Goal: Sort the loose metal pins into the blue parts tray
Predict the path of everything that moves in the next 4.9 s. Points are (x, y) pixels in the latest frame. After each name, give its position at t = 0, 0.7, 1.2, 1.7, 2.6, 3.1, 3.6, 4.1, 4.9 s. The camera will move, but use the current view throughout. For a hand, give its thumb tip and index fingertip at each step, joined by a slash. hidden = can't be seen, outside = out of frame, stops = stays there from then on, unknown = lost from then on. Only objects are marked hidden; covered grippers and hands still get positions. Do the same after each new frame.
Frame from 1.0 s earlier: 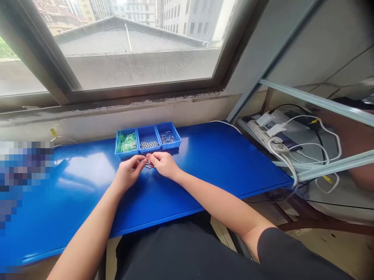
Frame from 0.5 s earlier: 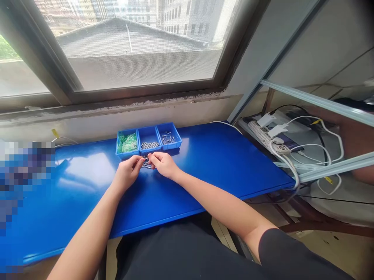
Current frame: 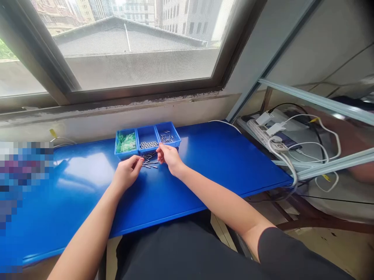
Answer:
right hand: (159, 142)/(158, 152) (165, 139)/(162, 148) (159, 144)/(159, 152) (153, 165)/(149, 164) (149, 162)/(144, 160) (147, 163)/(143, 161) (146, 156)/(148, 154) (145, 158)/(144, 157) (144, 161)/(145, 161)

